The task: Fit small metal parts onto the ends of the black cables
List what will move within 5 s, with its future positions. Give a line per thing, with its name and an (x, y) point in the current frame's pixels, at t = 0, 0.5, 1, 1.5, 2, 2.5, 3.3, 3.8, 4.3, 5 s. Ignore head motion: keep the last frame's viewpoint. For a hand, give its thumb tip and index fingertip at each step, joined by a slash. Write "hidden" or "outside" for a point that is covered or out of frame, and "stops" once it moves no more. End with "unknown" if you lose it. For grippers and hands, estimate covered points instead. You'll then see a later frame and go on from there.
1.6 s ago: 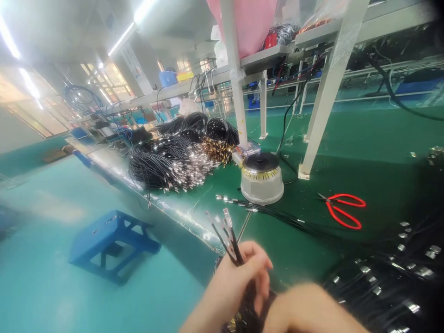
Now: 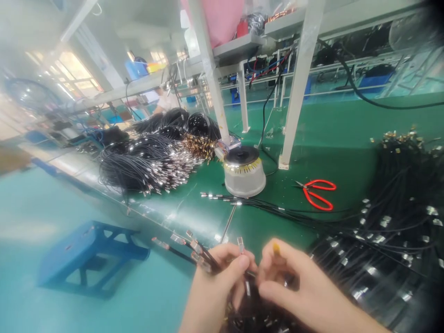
bunch of black cables with metal plugs: (203, 258) (216, 270) (213, 259) (210, 259) (208, 274) (208, 275) (209, 274) (208, 265) (206, 263) (212, 253)
black cable with metal plug: (243, 260) (256, 274) (246, 266) (242, 264) (254, 270) (254, 271) (252, 272) (249, 269) (249, 274) (252, 276)
small piece of yellow tape: (275, 247) (275, 282) (264, 269) (256, 259) (256, 257) (255, 259) (254, 259) (252, 254) (248, 254) (254, 258)
left hand: (251, 254)/(248, 263) (276, 277)/(269, 279) (260, 259)/(254, 270) (253, 257)/(250, 264) (259, 268)/(253, 243) (259, 270)/(256, 244) (256, 261)/(254, 247) (258, 267)/(246, 267) (250, 258)/(250, 269) (255, 248)/(252, 251)
right hand: (257, 292)/(265, 279) (266, 283)/outside (265, 241)/(237, 271) (259, 260)/(267, 237) (256, 262)/(270, 242) (256, 260)/(274, 245) (254, 261)/(270, 248) (255, 253)/(271, 245) (249, 249)/(267, 239) (253, 256)/(269, 245)

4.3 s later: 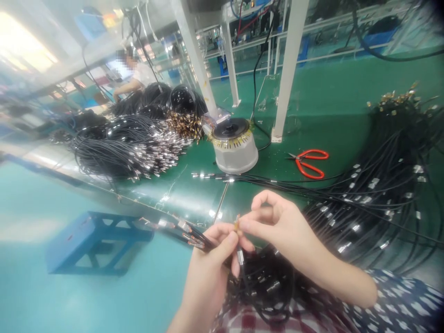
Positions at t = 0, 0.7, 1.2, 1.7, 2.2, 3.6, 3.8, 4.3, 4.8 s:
bunch of black cables with metal plugs: (195, 239) (200, 229) (195, 242) (195, 241) (191, 236) (201, 232) (194, 229) (204, 250) (190, 220)
black cable with metal plug: hidden hidden hidden hidden hidden hidden hidden (222, 240) (237, 220)
left hand: (240, 229)/(240, 239) (244, 220)/(241, 223) (247, 232)/(239, 231) (243, 232)/(246, 246) (239, 234)/(244, 247) (203, 203)/(223, 212) (227, 221)/(233, 218) (263, 263)/(264, 276) (233, 215)/(235, 215)
right hand: (238, 221)/(257, 210) (241, 228)/(258, 216) (242, 228)/(265, 218) (237, 224)/(253, 210) (228, 227)/(238, 211) (252, 323)/(264, 325) (248, 320)/(254, 315) (215, 248)/(228, 246) (234, 224)/(241, 237)

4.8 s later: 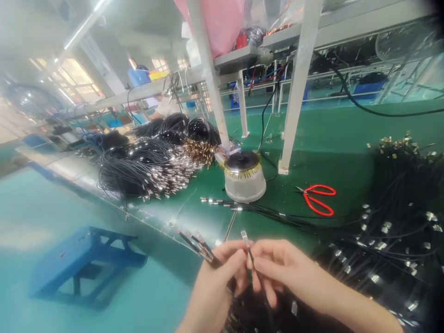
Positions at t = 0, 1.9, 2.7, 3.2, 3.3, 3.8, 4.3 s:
bunch of black cables with metal plugs: (204, 252) (203, 254) (207, 265) (208, 267) (208, 267) (207, 262) (210, 259)
black cable with metal plug: (250, 256) (247, 262) (251, 265) (252, 268) (251, 268) (252, 268) (248, 269)
small piece of yellow tape: hidden (254, 180) (250, 257) (250, 258) (250, 259) (249, 257) (247, 255)
left hand: (246, 251)/(247, 250) (249, 253)/(244, 263) (256, 261)/(251, 250) (257, 262)/(251, 251) (258, 263)/(250, 250) (246, 250)/(253, 251) (254, 263)/(246, 269)
right hand: (249, 261)/(253, 276) (256, 180)/(256, 176) (251, 252)/(261, 267) (250, 252)/(257, 266) (249, 252)/(257, 267) (251, 251)/(263, 275) (252, 254)/(256, 267)

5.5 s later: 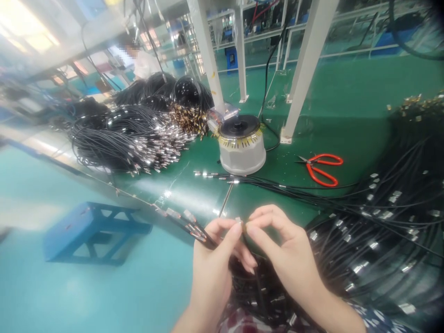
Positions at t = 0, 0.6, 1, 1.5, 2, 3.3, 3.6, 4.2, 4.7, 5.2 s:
bunch of black cables with metal plugs: (199, 233) (200, 234) (200, 234) (201, 234) (207, 235) (211, 226) (217, 226) (209, 248) (201, 244) (200, 256)
black cable with metal plug: (243, 242) (244, 243) (245, 243) (245, 243) (243, 244) (252, 268) hidden hidden hidden hidden
small piece of yellow tape: (243, 228) (242, 228) (243, 228) (243, 227) (240, 230) (253, 262) hidden hidden hidden hidden
small piece of yellow tape: hidden hidden hidden hidden hidden hidden hidden hidden (266, 231) (256, 243)
left hand: (241, 224)/(241, 230) (241, 225)/(241, 234) (241, 226)/(242, 235) (241, 224)/(241, 232) (252, 236)/(240, 242) (252, 249)/(254, 260) (268, 255)/(269, 263) (264, 255)/(257, 251) (259, 246)/(251, 247) (260, 252)/(252, 228)
right hand: (249, 226)/(250, 237) (249, 224)/(251, 237) (249, 222)/(252, 235) (248, 221)/(251, 233) (247, 226)/(248, 236) (242, 270)/(240, 276) (243, 249)/(229, 248) (253, 242)/(260, 246) (269, 236)/(277, 225) (259, 240)/(279, 229)

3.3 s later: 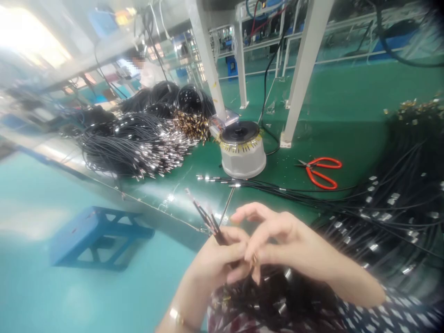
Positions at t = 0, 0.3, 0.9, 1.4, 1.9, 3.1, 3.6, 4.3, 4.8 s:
bunch of black cables with metal plugs: (214, 228) (219, 228) (211, 248) (204, 245) (203, 256) (203, 246) (199, 246) (203, 245) (208, 244)
small piece of yellow tape: hidden hidden hidden (265, 232) (256, 243) (253, 238) (248, 234) (247, 239) (250, 242)
left hand: (252, 249)/(254, 260) (267, 254)/(269, 263) (264, 255)/(258, 251) (259, 246)/(252, 248) (260, 252)/(252, 230) (251, 234)/(252, 231) (244, 230)/(245, 227) (249, 240)/(247, 257) (256, 250)/(249, 251)
right hand: (243, 267)/(241, 273) (243, 248)/(230, 247) (254, 243)/(260, 246) (268, 236)/(276, 226) (258, 239)/(277, 230) (257, 236)/(281, 231) (252, 231)/(255, 241) (246, 233)/(258, 248) (246, 233)/(255, 246)

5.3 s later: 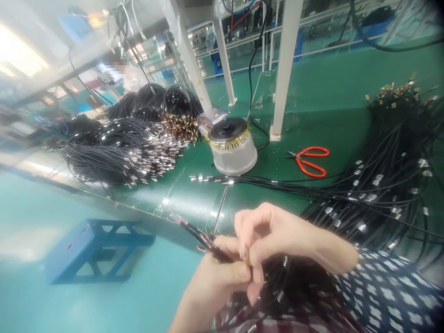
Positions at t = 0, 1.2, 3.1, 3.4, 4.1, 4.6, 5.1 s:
bunch of black cables with metal plugs: (208, 245) (233, 221) hidden hidden (198, 239) stops
black cable with metal plug: hidden (240, 223) hidden hidden (239, 232) stops
small piece of yellow tape: hidden hidden (247, 129) (243, 123) (238, 225) stops
left hand: (254, 269)/(256, 284) (267, 234)/(264, 238) unknown
right hand: (246, 267)/(247, 256) (238, 226)/(248, 233) (247, 119)/(249, 124) (244, 132)/(246, 127) (238, 223)/(249, 232) stops

